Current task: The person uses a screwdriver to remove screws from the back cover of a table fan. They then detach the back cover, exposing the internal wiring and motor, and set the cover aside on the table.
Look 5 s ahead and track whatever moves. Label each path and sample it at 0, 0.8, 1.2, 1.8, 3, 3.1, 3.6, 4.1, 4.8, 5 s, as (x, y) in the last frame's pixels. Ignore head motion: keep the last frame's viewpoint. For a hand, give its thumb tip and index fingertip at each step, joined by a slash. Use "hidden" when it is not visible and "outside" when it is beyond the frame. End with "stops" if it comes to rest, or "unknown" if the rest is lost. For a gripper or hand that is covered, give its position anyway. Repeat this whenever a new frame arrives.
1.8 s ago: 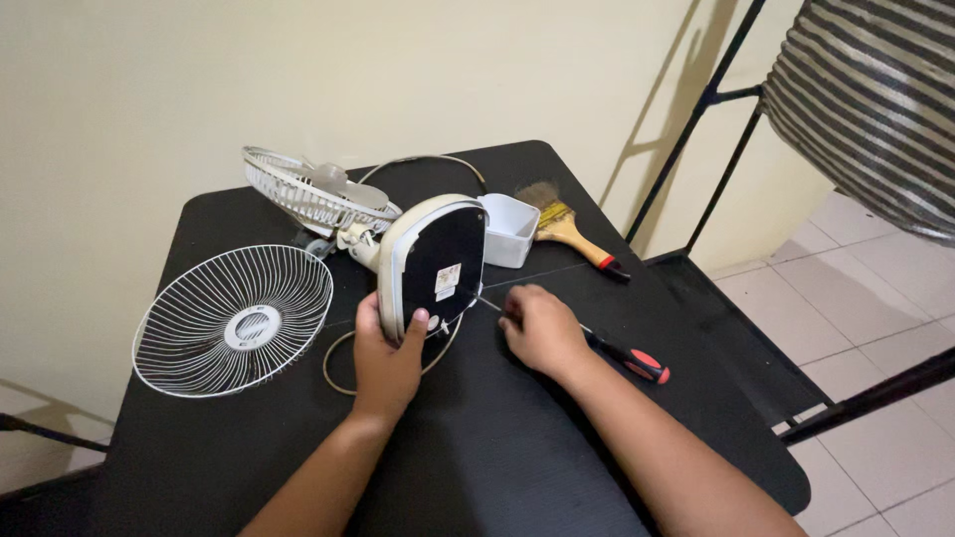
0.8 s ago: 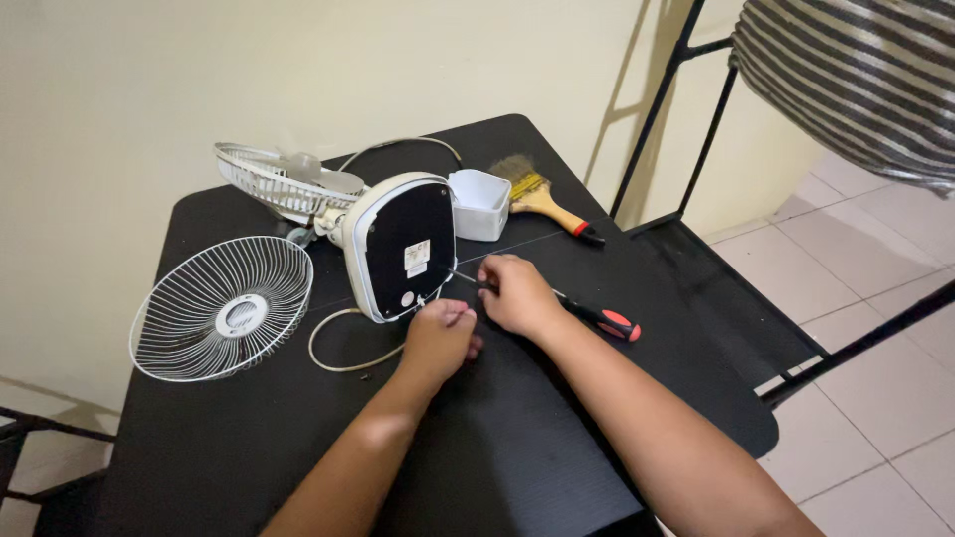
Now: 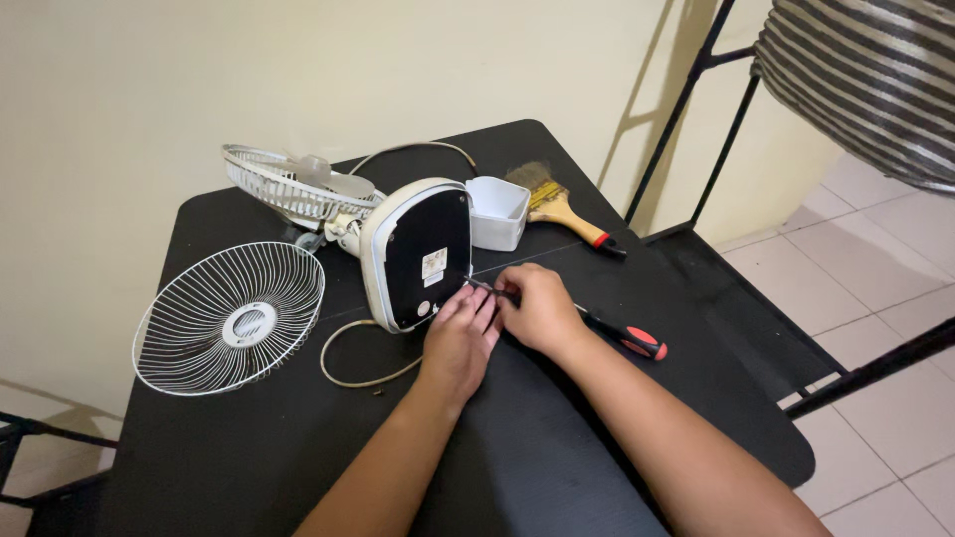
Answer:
small black screwdriver: (495, 291) (486, 282) (486, 281) (491, 281) (481, 301) (474, 324) (447, 364) (437, 360) (435, 364) (444, 368)
left hand: (469, 299)/(472, 284) (455, 297)/(464, 282) (453, 294)/(469, 279) (460, 294)/(475, 283) (459, 348)/(451, 340) (430, 376)/(429, 368) (366, 397)/(373, 384) (374, 405)/(379, 387) (370, 399)/(376, 393) (376, 405)/(378, 387)
right hand: (501, 300)/(501, 288) (488, 298)/(472, 274) (491, 298)/(473, 280) (488, 296)/(475, 290) (492, 314)/(494, 311) (491, 338)/(491, 327) (456, 375)/(449, 362) (440, 376)/(438, 356) (446, 372)/(426, 361) (447, 381)/(443, 366)

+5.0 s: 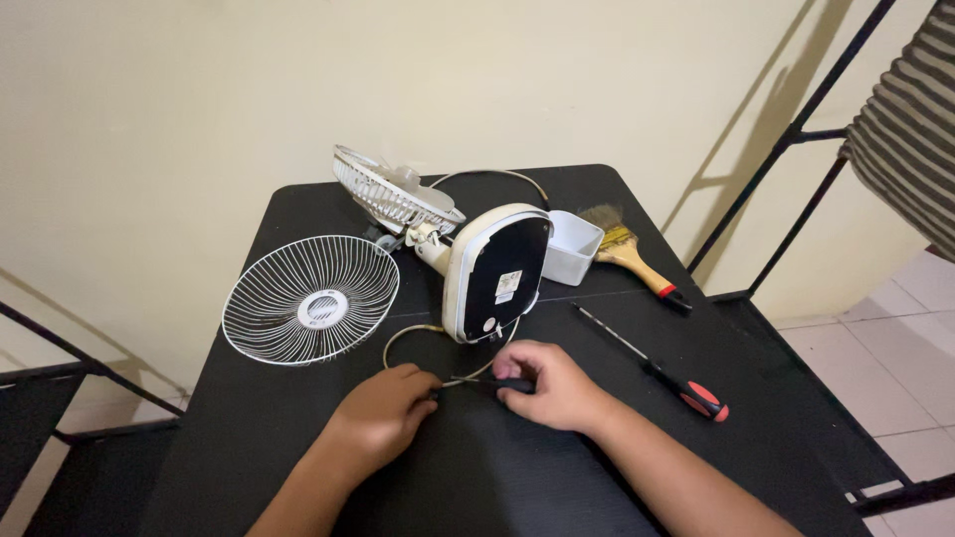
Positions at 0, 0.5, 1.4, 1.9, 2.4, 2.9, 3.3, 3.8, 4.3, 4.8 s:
small black screwdriver: (500, 383) (529, 320) (554, 287) (551, 285) (553, 279) (546, 282) (547, 281) (547, 343) (541, 372) (541, 375)
large red and black screwdriver: (660, 374) (660, 374) (660, 374) (660, 374) (660, 374) (660, 374) (660, 374) (660, 374) (660, 374) (644, 346)
left hand: (434, 406)/(437, 388) (452, 373)/(440, 331) (485, 321)/(458, 280) (486, 320)/(455, 279) (486, 320)/(457, 277) (486, 321)/(457, 277) (486, 321)/(457, 277) (500, 351)/(501, 338) (518, 390)/(512, 387) (522, 393)/(516, 389)
right hand: (501, 397)/(500, 381) (550, 322)/(545, 305) (574, 309)/(570, 283) (570, 310)/(566, 282) (578, 289)/(581, 288) (569, 311)/(568, 283) (566, 310)/(567, 275) (566, 348)/(551, 334) (563, 377)/(549, 362) (647, 364)/(649, 352)

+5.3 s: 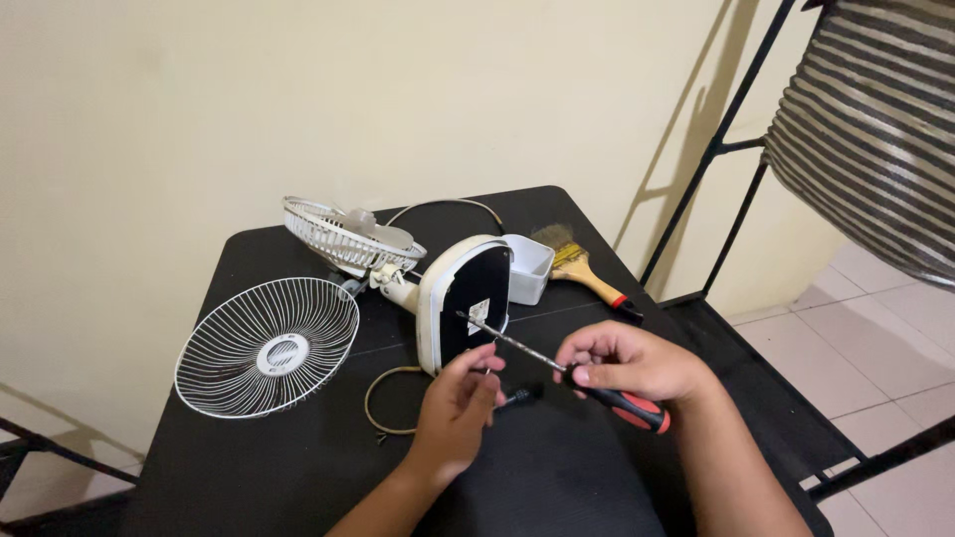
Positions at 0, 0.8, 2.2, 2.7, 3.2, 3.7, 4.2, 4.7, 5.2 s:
large red and black screwdriver: (588, 382) (572, 328) (577, 339) (578, 336) (578, 338) (576, 340) (569, 349) (554, 357) (553, 359)
left hand: (496, 379)/(496, 345) (474, 299)/(489, 295) (487, 302)/(503, 302) (489, 302)/(504, 303) (489, 301)/(503, 303) (446, 292)/(439, 308) (437, 320)/(425, 245) stops
right hand: (576, 379)/(562, 379) (603, 389)/(580, 323) (595, 342)/(592, 329) (594, 339)/(594, 328) (594, 341)/(593, 328) (581, 350)/(586, 335) (558, 381)/(569, 344) (563, 377)/(560, 361) (553, 392)/(564, 360)

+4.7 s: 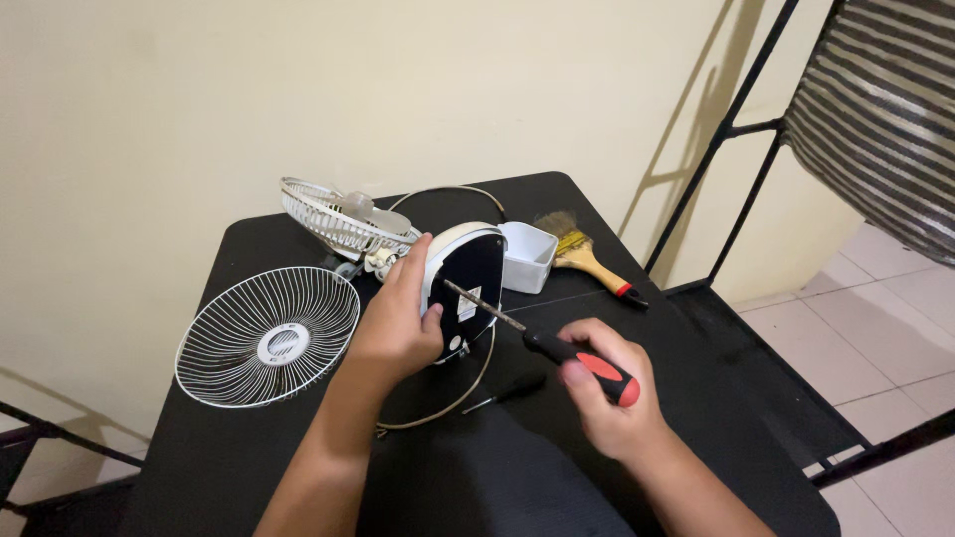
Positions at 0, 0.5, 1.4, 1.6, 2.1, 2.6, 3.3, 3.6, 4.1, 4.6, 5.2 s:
large red and black screwdriver: (549, 346) (550, 347) (561, 321) (554, 326) (559, 308) (562, 300) (560, 308) (569, 300) (571, 296) (573, 294) (572, 288)
right hand: (564, 365)/(561, 349) (554, 381)/(565, 349) (593, 340)/(603, 317) (586, 367)/(617, 335) (600, 350)/(611, 317) (618, 337)/(630, 299) (605, 340)/(617, 306) (624, 329)/(639, 294) (632, 312)/(650, 288) (633, 313)/(648, 282) (631, 311)/(655, 269)

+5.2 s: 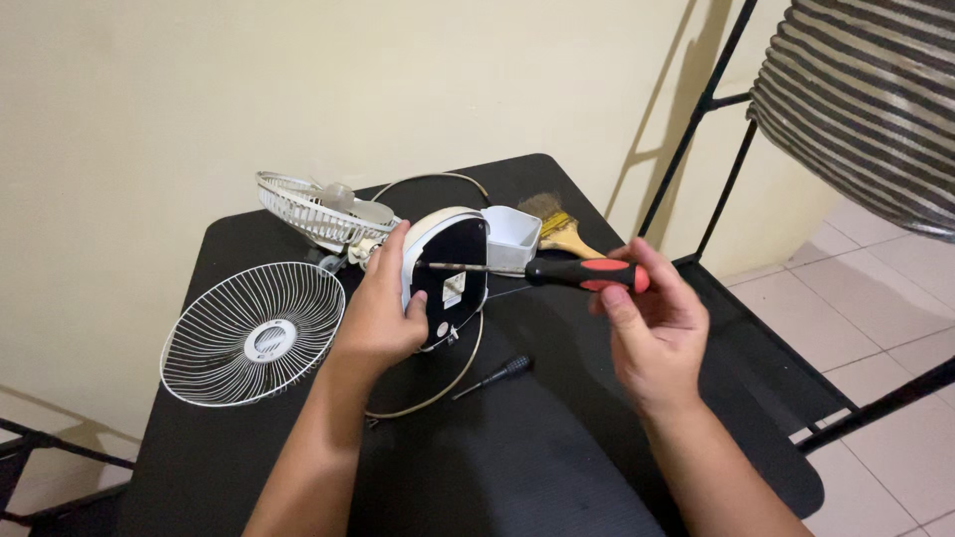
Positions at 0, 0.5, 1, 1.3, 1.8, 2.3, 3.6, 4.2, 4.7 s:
right hand: (610, 292)/(631, 248) (614, 291)/(640, 246) (608, 289)/(635, 236) (614, 290)/(626, 244) (611, 292)/(635, 248) (615, 287)/(639, 243) (611, 276)/(631, 247) (608, 299)/(631, 266) (600, 310)/(631, 270)

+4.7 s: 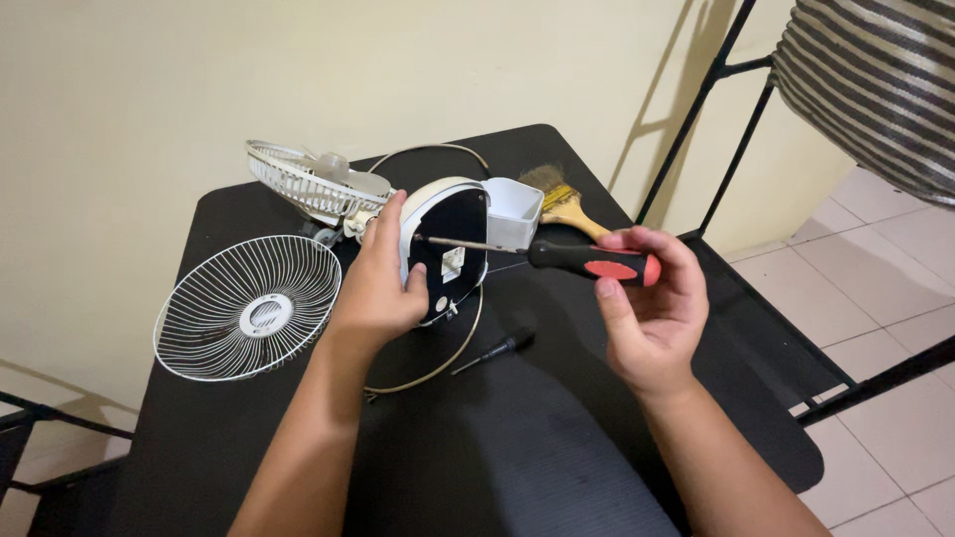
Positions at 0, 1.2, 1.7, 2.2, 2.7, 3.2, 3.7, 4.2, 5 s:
large red and black screwdriver: (554, 255) (554, 253) (553, 248) (552, 257) (546, 256) (546, 266) (539, 276) (545, 282) (549, 280)
left hand: (418, 270)/(396, 192) (433, 261)/(395, 193) (418, 249)/(415, 235) (422, 248)/(420, 232) (412, 255)/(422, 230) (416, 256)/(421, 233) (416, 250)/(418, 231) (420, 243)/(415, 239) (412, 257)/(408, 222)
right hand: (604, 282)/(638, 239) (610, 271)/(632, 238) (611, 269)/(635, 228) (603, 283)/(632, 248) (600, 287)/(619, 251) (604, 301)/(615, 265) (593, 313)/(604, 285) (602, 317)/(618, 291) (605, 307)/(627, 281)

